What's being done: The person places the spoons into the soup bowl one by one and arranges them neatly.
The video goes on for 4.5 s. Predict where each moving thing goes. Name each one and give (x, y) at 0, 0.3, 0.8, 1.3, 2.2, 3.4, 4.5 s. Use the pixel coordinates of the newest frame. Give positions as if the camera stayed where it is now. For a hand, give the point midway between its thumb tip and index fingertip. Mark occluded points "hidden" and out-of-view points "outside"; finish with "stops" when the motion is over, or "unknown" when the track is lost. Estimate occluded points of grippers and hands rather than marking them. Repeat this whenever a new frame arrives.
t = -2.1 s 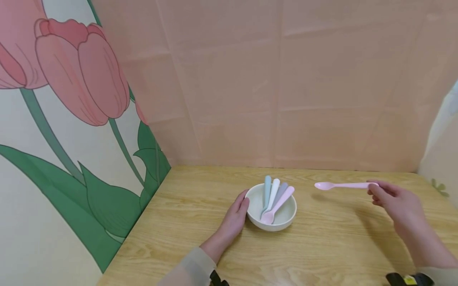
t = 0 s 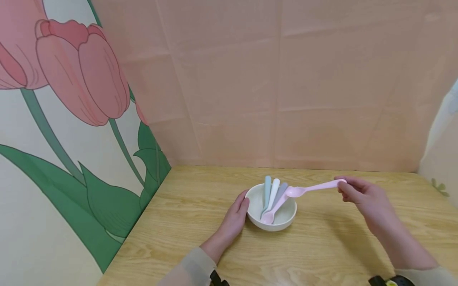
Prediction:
long pink plastic spoon: (316, 188) (308, 190) (297, 192) (287, 198) (283, 207) stops
right hand: (344, 181) (336, 183) (321, 182) (312, 187) (305, 192) stops

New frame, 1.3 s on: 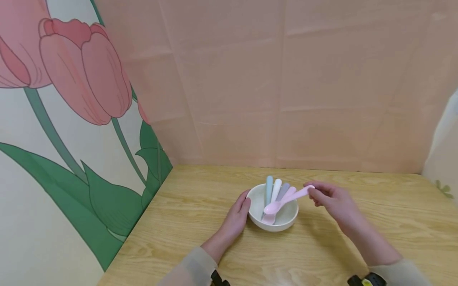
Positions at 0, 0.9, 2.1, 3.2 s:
long pink plastic spoon: (289, 199) (284, 207) stops

